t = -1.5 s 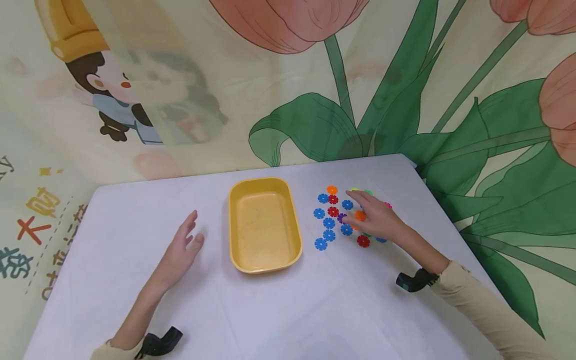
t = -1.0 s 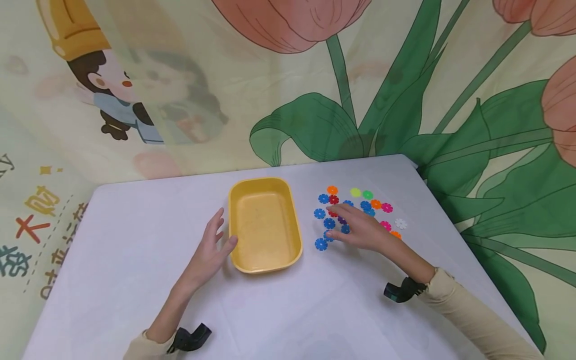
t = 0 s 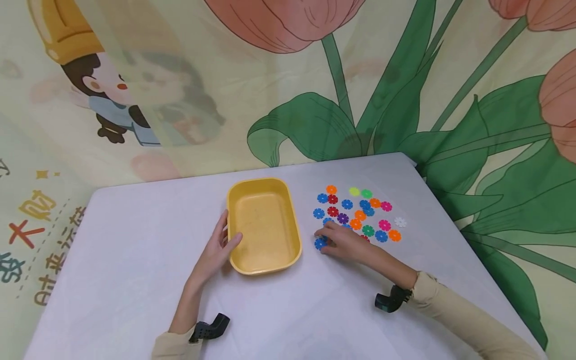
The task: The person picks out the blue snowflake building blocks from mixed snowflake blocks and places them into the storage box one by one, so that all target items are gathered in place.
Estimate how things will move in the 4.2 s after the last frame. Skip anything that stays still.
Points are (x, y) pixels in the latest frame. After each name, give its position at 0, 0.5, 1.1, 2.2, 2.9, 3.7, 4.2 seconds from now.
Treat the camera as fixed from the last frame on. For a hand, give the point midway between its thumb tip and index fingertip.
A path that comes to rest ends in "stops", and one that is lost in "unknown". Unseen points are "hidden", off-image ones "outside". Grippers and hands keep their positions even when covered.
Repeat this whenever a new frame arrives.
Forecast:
blue snowflake block: (320, 243) (320, 243) (321, 243) (294, 214) (245, 205) (239, 205) (240, 206)
right hand: (315, 247) (317, 247) (317, 247) (292, 213) (244, 201) (240, 203) (242, 206)

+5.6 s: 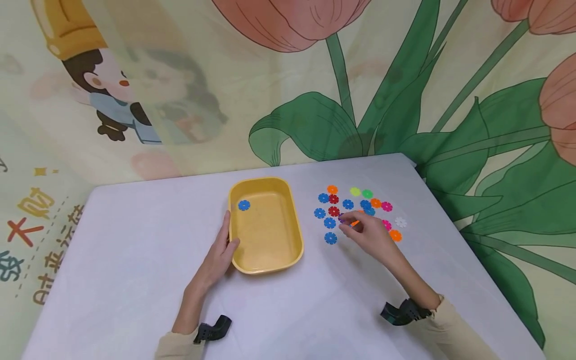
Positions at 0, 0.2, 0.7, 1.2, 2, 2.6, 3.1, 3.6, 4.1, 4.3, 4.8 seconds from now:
right hand: (340, 225) (356, 226) (377, 223) (377, 216) (378, 208) (372, 210) stops

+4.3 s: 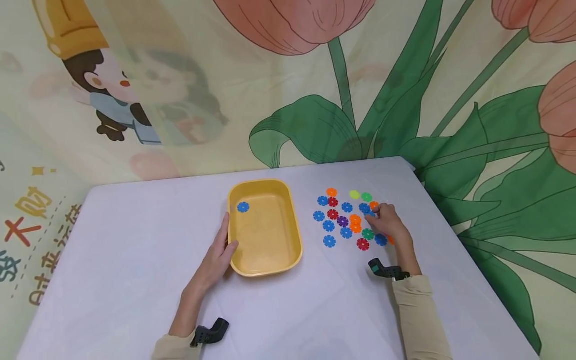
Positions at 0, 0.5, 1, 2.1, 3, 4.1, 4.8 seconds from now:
blue snowflake block: (369, 214) (369, 213) (371, 213) (369, 217) (332, 210) (261, 205) (254, 206)
right hand: (370, 215) (370, 216) (370, 216) (369, 214) (332, 210) (259, 205) (252, 204)

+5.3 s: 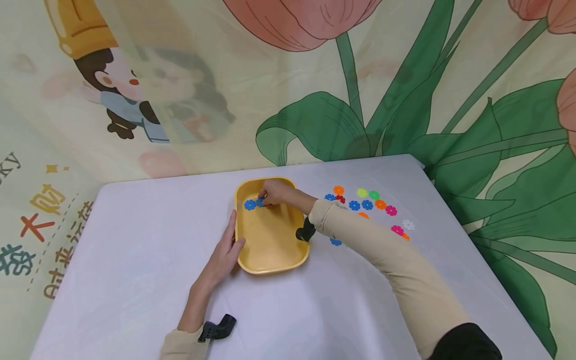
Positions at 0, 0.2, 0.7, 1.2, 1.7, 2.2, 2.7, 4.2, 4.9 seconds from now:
blue snowflake block: (389, 238) (389, 238) (389, 238) (389, 238) (389, 238) (389, 238) (389, 238) (391, 237) (356, 226)
right hand: (259, 202) (259, 203) (260, 200) (291, 212) (336, 234) (374, 236) (387, 234) (389, 240) (354, 225)

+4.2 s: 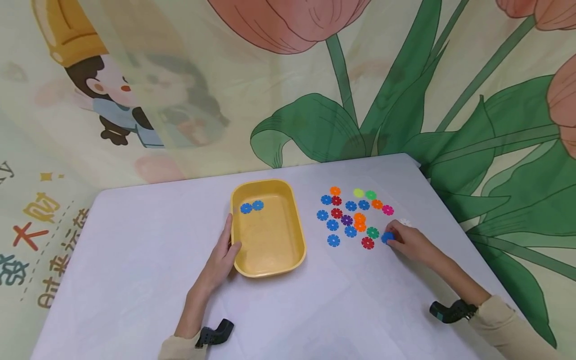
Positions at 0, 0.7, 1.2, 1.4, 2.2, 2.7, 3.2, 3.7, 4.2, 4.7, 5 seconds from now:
blue snowflake block: (387, 237) (350, 226) (331, 228) (321, 229) (254, 222) (246, 215) (245, 218) stops
right hand: (386, 240) (349, 226) (326, 228) (317, 228) (252, 222) (242, 215) (242, 218) (241, 220) (246, 226) (247, 223) (250, 218)

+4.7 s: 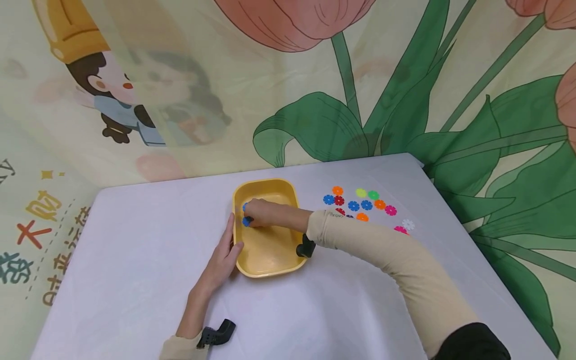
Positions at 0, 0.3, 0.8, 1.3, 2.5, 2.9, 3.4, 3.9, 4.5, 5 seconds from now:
right hand: (250, 223) (252, 218) (316, 228) (343, 239) (368, 211) (367, 205) stops

